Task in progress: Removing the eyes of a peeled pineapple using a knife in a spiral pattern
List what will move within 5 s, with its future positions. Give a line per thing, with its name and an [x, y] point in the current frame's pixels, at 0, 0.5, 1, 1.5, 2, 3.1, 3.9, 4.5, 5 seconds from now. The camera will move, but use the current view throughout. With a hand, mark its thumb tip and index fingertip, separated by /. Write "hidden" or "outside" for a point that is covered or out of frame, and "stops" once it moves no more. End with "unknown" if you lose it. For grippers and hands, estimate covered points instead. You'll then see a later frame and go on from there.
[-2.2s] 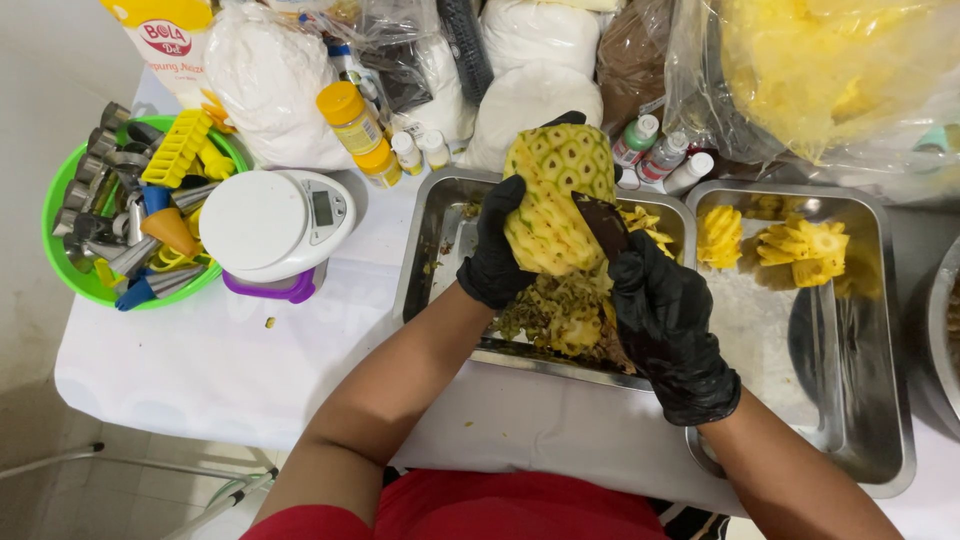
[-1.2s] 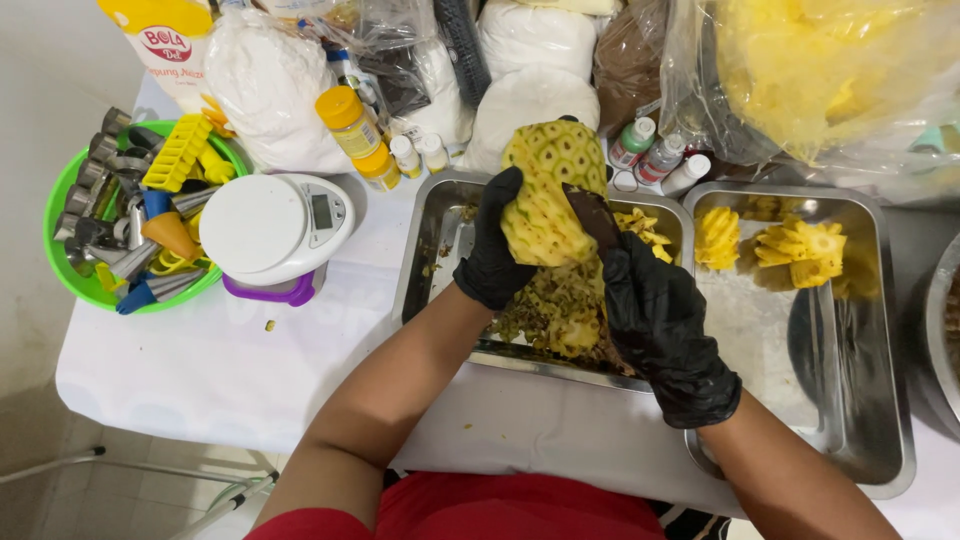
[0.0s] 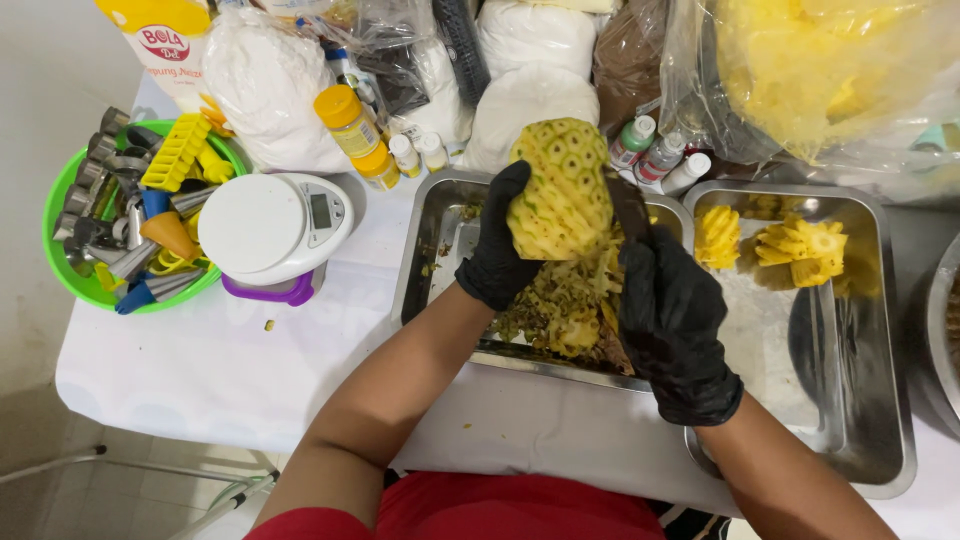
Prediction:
peeled whole pineapple: [559, 189] [539, 179] [540, 186] [547, 196] [556, 201] [562, 186] stops
dark-bladed knife: [636, 225] [590, 250] [585, 248] [582, 250] [584, 246] [623, 214] [640, 236] [603, 229] [657, 218]
left hand: [517, 178]/[535, 165] [488, 172]/[521, 152] [492, 179]/[542, 122] [505, 186]/[548, 125] [520, 186]/[557, 132] [513, 183]/[518, 167] [530, 184]/[534, 164] [560, 166]/[544, 114] [534, 177]/[534, 145]
right hand: [616, 258]/[644, 231] [596, 272]/[621, 233] [603, 271]/[612, 219] [598, 272]/[617, 221] [607, 272]/[626, 221] [616, 253]/[651, 237] [600, 253]/[648, 231] [611, 252]/[643, 223] [619, 263]/[665, 241]

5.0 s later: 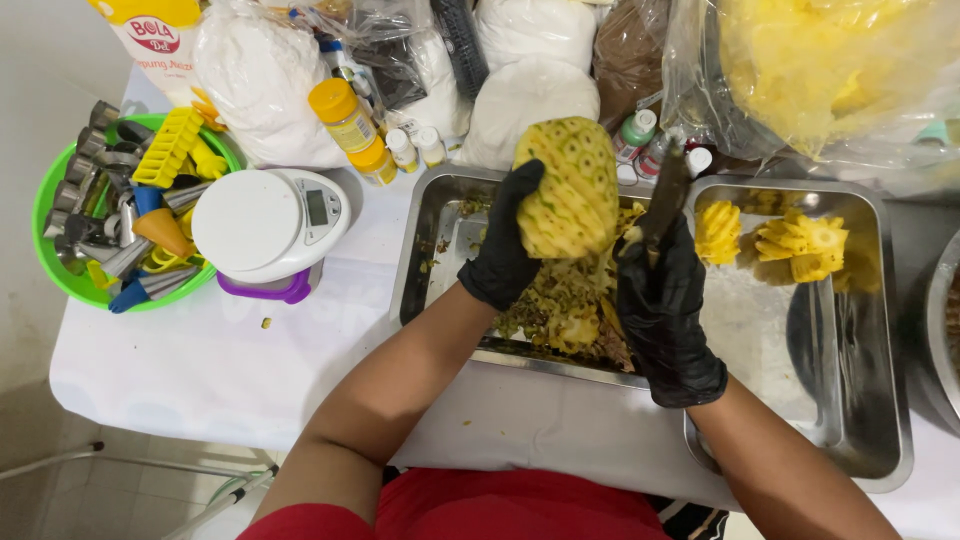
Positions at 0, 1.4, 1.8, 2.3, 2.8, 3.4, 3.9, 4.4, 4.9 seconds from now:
peeled whole pineapple: [567, 187] [537, 179] [540, 183] [550, 191] [551, 190] [555, 187] [543, 175] [546, 186] [571, 195]
dark-bladed knife: [658, 214] [578, 253] [577, 252] [581, 246] [587, 242] [600, 230] [629, 216] [666, 238] [649, 222]
left hand: [534, 173]/[534, 140] [463, 219]/[480, 191] [463, 234]/[474, 205] [467, 247]/[473, 220] [508, 222]/[510, 195] [507, 198]/[517, 179] [492, 194]/[500, 167] [478, 150]/[532, 132] [497, 155]/[547, 143]
right hand: [620, 260]/[667, 238] [574, 294]/[592, 256] [581, 292]/[596, 252] [586, 290]/[603, 253] [589, 283]/[607, 246] [610, 265]/[627, 231] [643, 260]/[636, 229] [612, 233]/[653, 222] [616, 261]/[656, 212]

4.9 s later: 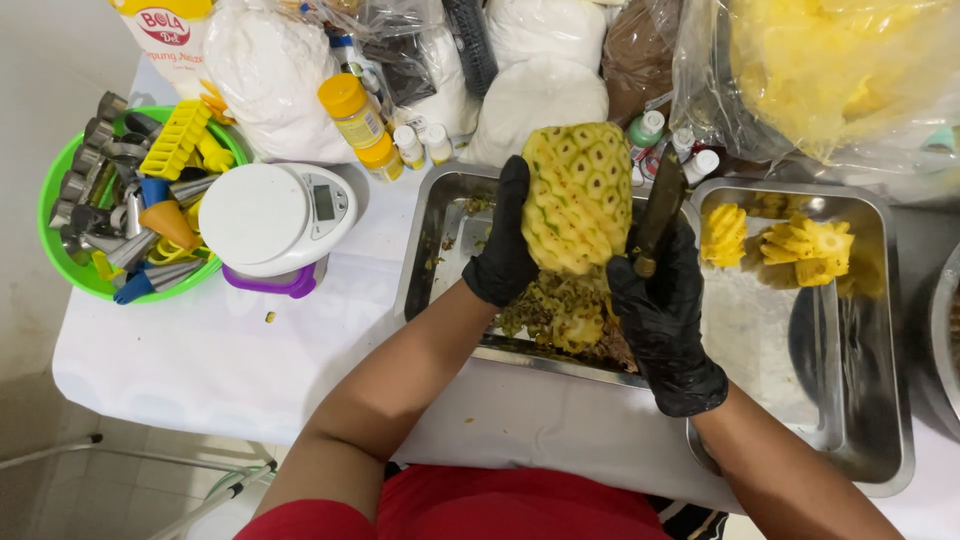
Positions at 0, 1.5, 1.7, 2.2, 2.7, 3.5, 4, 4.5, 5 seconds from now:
peeled whole pineapple: [578, 197] [584, 177] [583, 180] [598, 204] [619, 204] [601, 209] [608, 216] [622, 219] [586, 208]
dark-bladed knife: [655, 225] [702, 206] [702, 197] [697, 205] [698, 185] [680, 190] [689, 184] [715, 197] [717, 185]
left hand: [504, 155]/[555, 144] [607, 222]/[571, 126] [598, 202]/[563, 128] [600, 195]/[576, 138] [611, 203]/[585, 143] [516, 163]/[564, 135] [461, 153]/[482, 100] [566, 171]/[586, 142] [548, 169]/[580, 153]
right hand: [621, 264]/[662, 216] [681, 218]/[683, 186] [683, 236]/[699, 200] [637, 251]/[693, 196] [577, 249]/[666, 169] [573, 240]/[647, 169] [604, 238]/[640, 185] [593, 249]/[679, 175] [695, 251]/[710, 202]

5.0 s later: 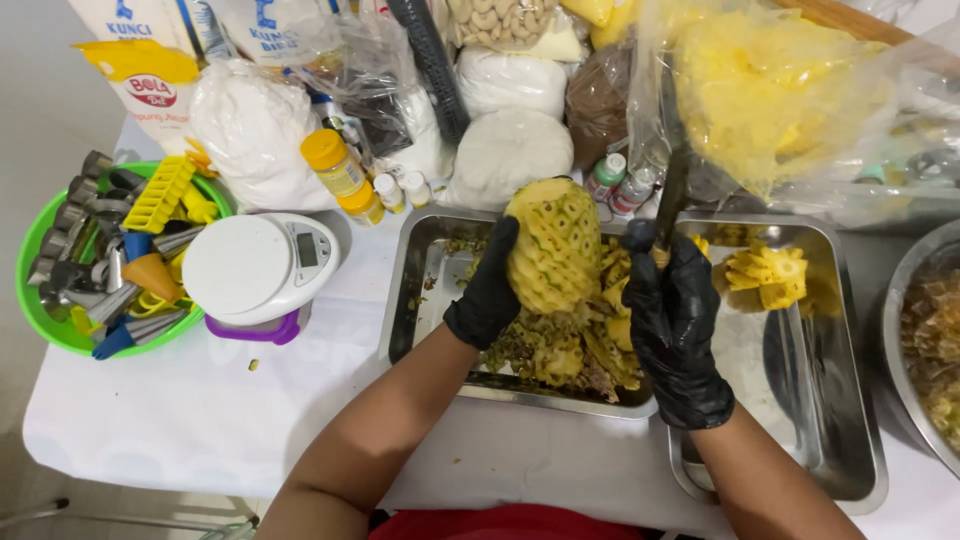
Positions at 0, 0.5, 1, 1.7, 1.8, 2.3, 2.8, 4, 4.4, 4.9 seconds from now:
peeled whole pineapple: [554, 245] [545, 245] [547, 245] [532, 236] [532, 238] [528, 235] [534, 234] [541, 244] [549, 251] [554, 249]
dark-bladed knife: [667, 219] [581, 268] [570, 267] [576, 263] [575, 266] [571, 259] [645, 284] [591, 250] stops
left hand: [516, 211]/[545, 194] [524, 225]/[516, 180] [551, 255]/[516, 177] [533, 238]/[493, 170] [534, 238]/[488, 166] [529, 237]/[483, 167] [525, 228]/[499, 178] [547, 259]/[512, 176] [568, 274]/[529, 177] [569, 277]/[544, 186]
right hand: [654, 280]/[663, 235] [600, 293]/[623, 260] [578, 301]/[616, 266] [585, 295]/[614, 260] [584, 292]/[614, 259] [588, 288]/[618, 261] [630, 289]/[636, 268] [604, 283]/[634, 262] [604, 282]/[622, 267] [602, 281]/[620, 264]

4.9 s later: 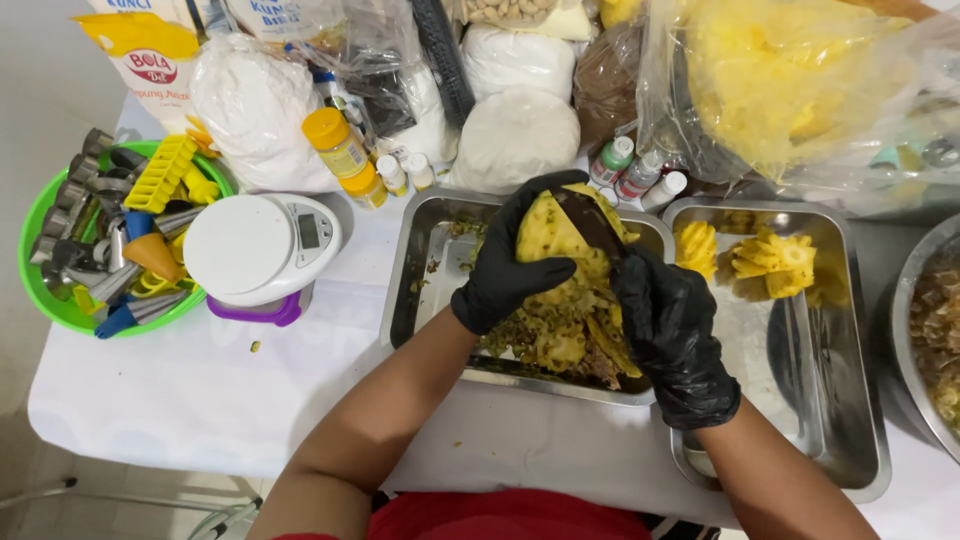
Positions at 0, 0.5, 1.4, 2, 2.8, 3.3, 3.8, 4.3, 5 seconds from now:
peeled whole pineapple: [567, 240] [555, 230] [561, 237] [554, 228] stops
dark-bladed knife: [605, 237] [604, 242] [603, 227] [591, 243] [588, 247] [587, 246] [585, 236] stops
left hand: [581, 269]/[558, 174] [554, 235]/[535, 168] [566, 241]/[547, 178] [555, 215]/[532, 161] [548, 212]/[515, 152] [548, 217]/[504, 150] [545, 215]/[509, 160] [551, 213]/[516, 162] [536, 207]/[519, 168]
right hand: [614, 274]/[633, 257] [615, 272]/[635, 256] [615, 287]/[626, 261] [601, 278]/[643, 247] [601, 278]/[636, 250] [602, 277]/[631, 245] [601, 271]/[624, 238] [602, 272]/[618, 236] [609, 265]/[616, 227]

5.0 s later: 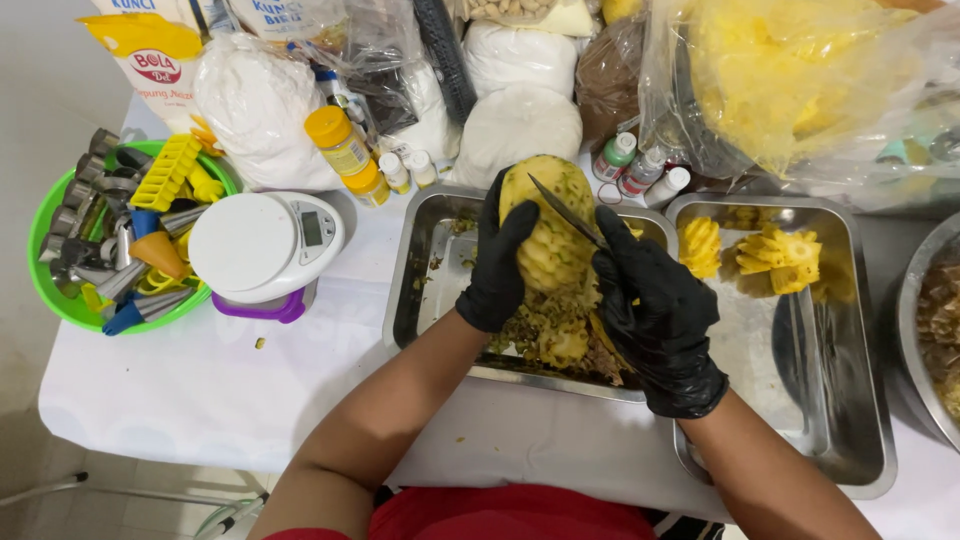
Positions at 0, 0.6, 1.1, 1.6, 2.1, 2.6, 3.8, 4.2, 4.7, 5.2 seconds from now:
peeled whole pineapple: [547, 222] [545, 223] [545, 226] [539, 222] [542, 224] [545, 224] [551, 232] [554, 236] [558, 240] [560, 241]
dark-bladed knife: [583, 229] [583, 237] [579, 241] [574, 238] [576, 236] [578, 236] [609, 229] [604, 230] stops
left hand: [534, 201]/[517, 163] [513, 192]/[553, 182] [505, 193]/[560, 183] [505, 194]/[562, 192] [515, 195]/[555, 185] [536, 197]/[544, 166] [524, 183]/[560, 189] [528, 199]/[553, 194] [544, 201]/[560, 189] [530, 218]/[540, 195]
right hand: [607, 259]/[614, 221] [611, 258]/[609, 221] [610, 266]/[609, 225] [607, 266]/[599, 221] [601, 265]/[595, 219] [599, 270]/[603, 224] [589, 274]/[624, 242] [585, 274]/[628, 245] [579, 284]/[628, 254] [584, 294]/[631, 259]

